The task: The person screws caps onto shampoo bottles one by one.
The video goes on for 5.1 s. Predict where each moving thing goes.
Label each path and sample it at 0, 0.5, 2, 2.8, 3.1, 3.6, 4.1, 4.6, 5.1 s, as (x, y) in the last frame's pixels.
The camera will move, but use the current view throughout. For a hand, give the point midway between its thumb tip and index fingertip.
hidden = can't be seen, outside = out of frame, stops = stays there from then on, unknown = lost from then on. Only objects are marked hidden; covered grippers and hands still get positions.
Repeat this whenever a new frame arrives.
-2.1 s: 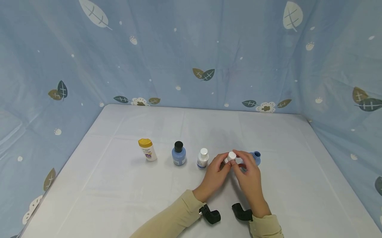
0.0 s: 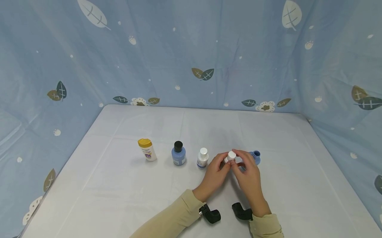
left hand: (231, 159) (231, 159) (231, 159) (231, 159) (232, 158) (231, 155) (243, 161) (261, 167) (255, 158)
right hand: (232, 157) (232, 157) (233, 158) (232, 158) (236, 157) (250, 154) (258, 162) (260, 172) (253, 178)

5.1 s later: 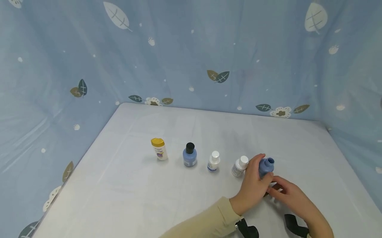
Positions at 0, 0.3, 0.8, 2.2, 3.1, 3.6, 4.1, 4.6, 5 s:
black bottle cap: (265, 190) (265, 190) (263, 185) (278, 160) (269, 160) stops
right hand: (265, 185) (259, 188) (260, 187) (281, 159) (271, 162) (274, 163) stops

